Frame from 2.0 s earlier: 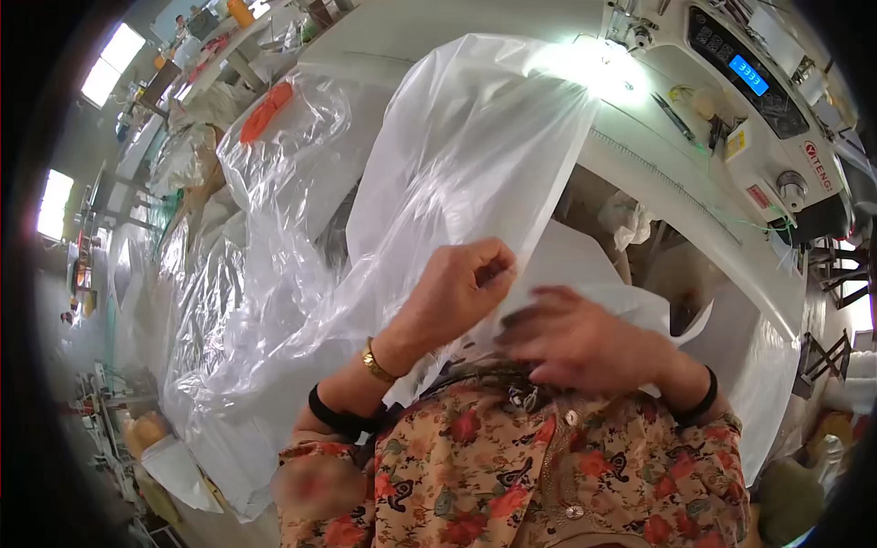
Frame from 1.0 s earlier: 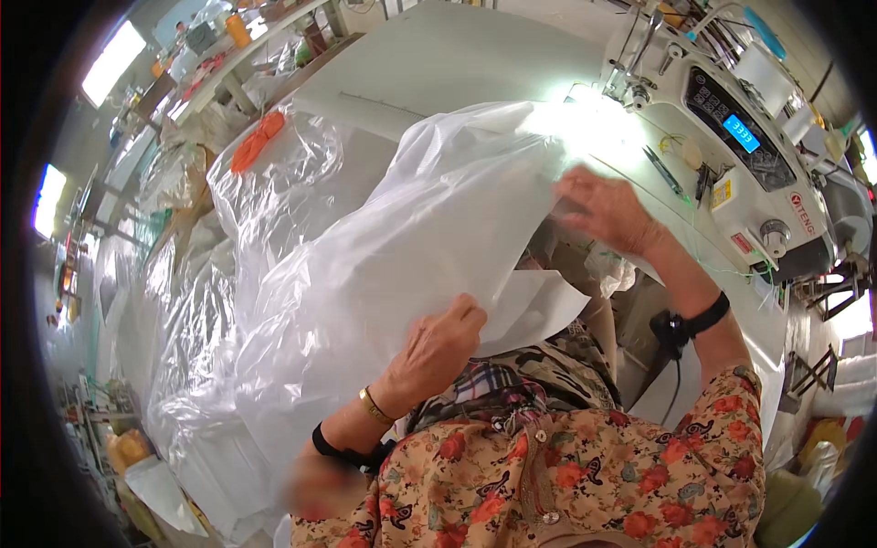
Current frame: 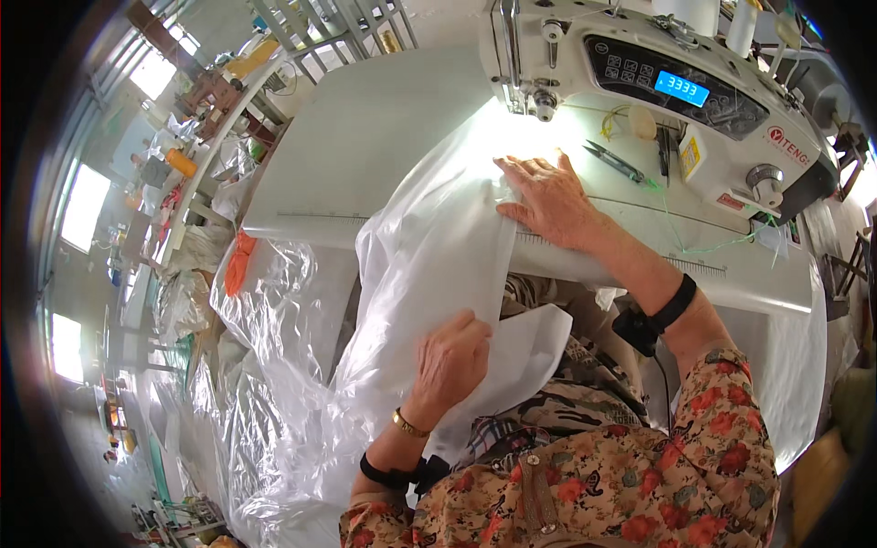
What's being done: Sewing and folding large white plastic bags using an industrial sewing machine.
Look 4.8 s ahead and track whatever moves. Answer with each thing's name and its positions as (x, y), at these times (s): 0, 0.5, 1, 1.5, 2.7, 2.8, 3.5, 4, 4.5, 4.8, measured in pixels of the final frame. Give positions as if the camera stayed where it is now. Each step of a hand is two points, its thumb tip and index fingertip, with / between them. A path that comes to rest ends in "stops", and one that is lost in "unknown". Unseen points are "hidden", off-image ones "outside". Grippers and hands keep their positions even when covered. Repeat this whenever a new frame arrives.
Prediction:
large translucent white plastic bag: (432, 267) (416, 243) (424, 263) (442, 308) (442, 349) (438, 350) (382, 302) (397, 350) stops
left hand: (476, 338)/(485, 335) (502, 213)/(492, 226) (506, 308)/(480, 255) (506, 401)/(500, 396) (489, 451)/(480, 451) (485, 446)/(471, 454) (427, 447)/(425, 448) (480, 434)/(476, 434) (462, 438)/(465, 427) (448, 446)/(452, 429)
right hand: (502, 204)/(503, 159) (509, 196)/(506, 157) (527, 164)/(537, 164) (562, 306)/(572, 299) (502, 491)/(494, 479) (504, 500)/(485, 487) (355, 412)/(342, 396) (475, 315)/(470, 297) (538, 210)/(512, 209) (534, 181)/(516, 182)

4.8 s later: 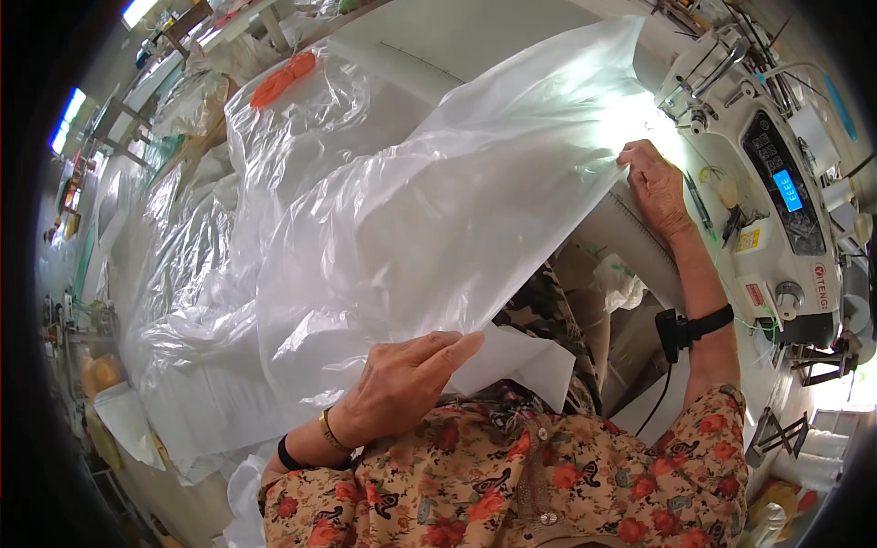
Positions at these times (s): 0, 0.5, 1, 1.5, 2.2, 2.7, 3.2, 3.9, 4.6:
large translucent white plastic bag: (438, 233) (455, 218) (531, 172) (529, 135) (498, 162) (467, 208) (508, 222) (424, 108) (446, 119)
left hand: (444, 353)/(469, 334) (431, 348)/(462, 320) (493, 331)/(501, 332) (556, 231)/(546, 234) (613, 276)/(635, 228) (370, 361)/(372, 371) (369, 298)/(371, 296) (265, 211)/(267, 208) (468, 259)/(473, 257)
right hand: (636, 169)/(623, 159) (625, 156)/(617, 145) (616, 162)/(630, 159) (610, 164)/(627, 158) (620, 153)/(637, 139) (604, 309)/(626, 283) (650, 347)/(640, 301) (512, 292)/(499, 276) (523, 273)/(506, 281)

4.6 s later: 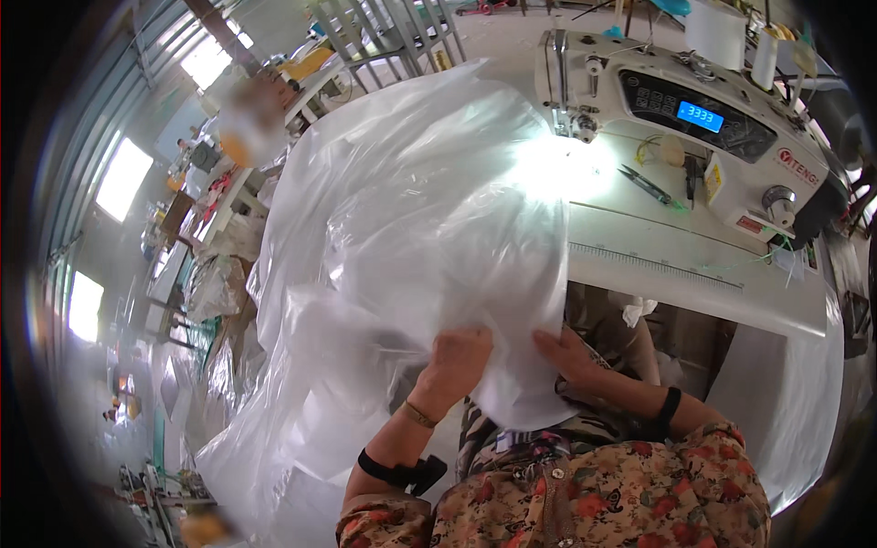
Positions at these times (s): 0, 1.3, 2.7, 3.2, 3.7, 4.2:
large translucent white plastic bag: (411, 247) (433, 236) (430, 275) (431, 274) (424, 277) (417, 272)
left hand: (480, 347)/(483, 343) (510, 352)/(508, 349) (510, 335)/(509, 346) (506, 329)/(511, 338) (545, 346)/(550, 339) (543, 353)/(535, 352)
right hand: (532, 335)/(526, 347) (526, 361)/(525, 369) (522, 360)/(519, 373) (535, 363)/(534, 370) (554, 369)/(555, 365) (537, 413)/(541, 406)

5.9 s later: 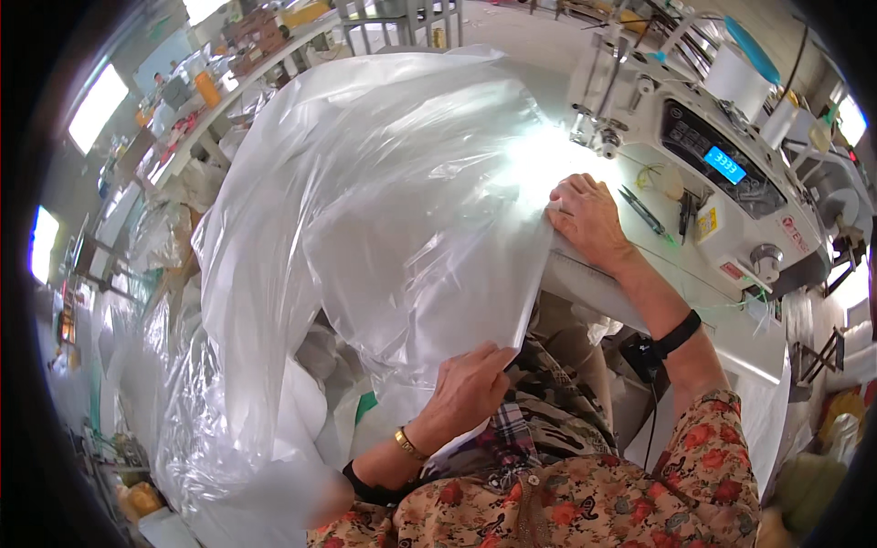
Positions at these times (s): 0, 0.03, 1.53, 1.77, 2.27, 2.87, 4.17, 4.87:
large translucent white plastic bag: (391, 219) (388, 215) (394, 224) (383, 222) (400, 175) (372, 186) (428, 222) (447, 253)
left hand: (498, 372)/(512, 350) (500, 370)/(514, 350) (516, 404)/(526, 383) (450, 357)/(451, 332) (290, 181)/(270, 168) (525, 266)/(535, 229) (412, 349)/(403, 361) (461, 394)/(452, 373)
right hand: (553, 210)/(555, 201) (553, 210)/(557, 200) (563, 199)/(565, 182) (589, 272)/(600, 244) (503, 321)/(498, 322) (508, 321)/(499, 331) (508, 346)/(514, 331) (564, 368)/(539, 349)

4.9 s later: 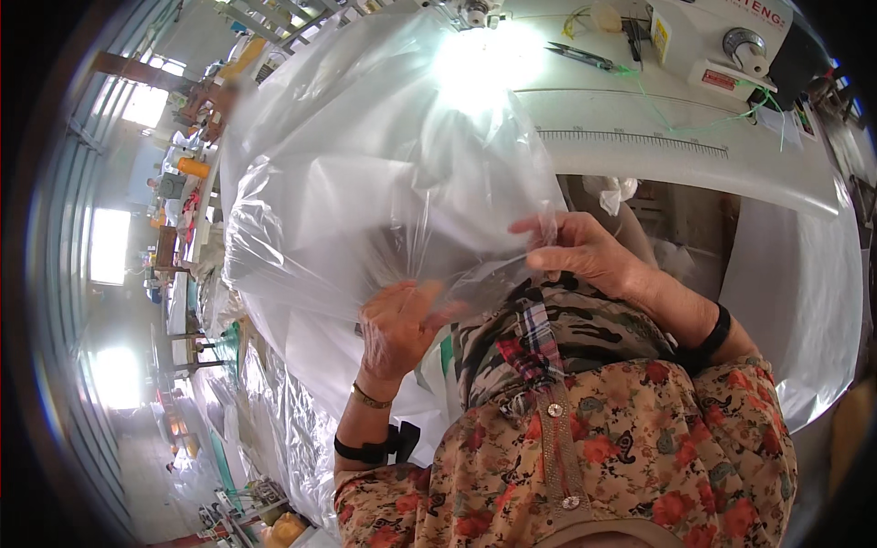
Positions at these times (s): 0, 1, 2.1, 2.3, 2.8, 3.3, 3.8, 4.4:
large translucent white plastic bag: (377, 185) (379, 203) (394, 164) (393, 168) (382, 168) (362, 180) (363, 187) (351, 212)
left hand: (455, 306)/(435, 288) (514, 240)/(512, 216) (531, 240)/(541, 228) (531, 256)/(545, 238) (541, 260)/(551, 233) (457, 259)/(460, 240) (535, 239)/(560, 234) (520, 232)/(527, 220)
right hand: (538, 246)/(516, 235) (541, 255)/(530, 248) (556, 216)/(555, 222) (556, 222)/(550, 237) (545, 214)/(546, 243) (540, 224)/(545, 249) (538, 238)/(554, 250) (549, 251)/(541, 237)

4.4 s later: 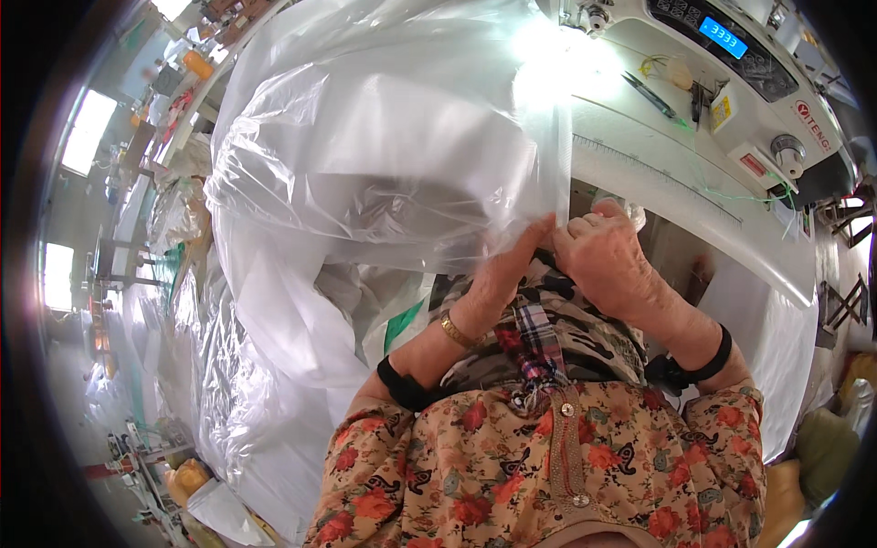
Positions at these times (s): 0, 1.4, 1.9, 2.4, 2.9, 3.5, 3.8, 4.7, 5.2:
large translucent white plastic bag: (377, 151) (406, 87) (381, 77) (355, 77) (350, 75) (325, 88) (332, 90) (321, 88) (299, 122)
black thread snips: (648, 95) (648, 95) (648, 95) (648, 95) (648, 95) (635, 90) (623, 90) (600, 112) hidden
left hand: (544, 230)/(550, 220) (529, 238)/(532, 244) (517, 179)/(531, 176) (548, 100)/(551, 101) (547, 73)/(544, 66) (492, 44)/(487, 44) (473, 64)/(471, 62) (480, 49)/(473, 47) (619, 133)/(608, 116)
right hand: (570, 256)/(567, 241) (548, 103)/(559, 92) (551, 111)/(560, 94) (569, 102)/(565, 91) (566, 92)/(563, 84) (628, 99)/(647, 90) (614, 101)/(621, 99) (592, 126)/(601, 111) (529, 140)/(522, 113)

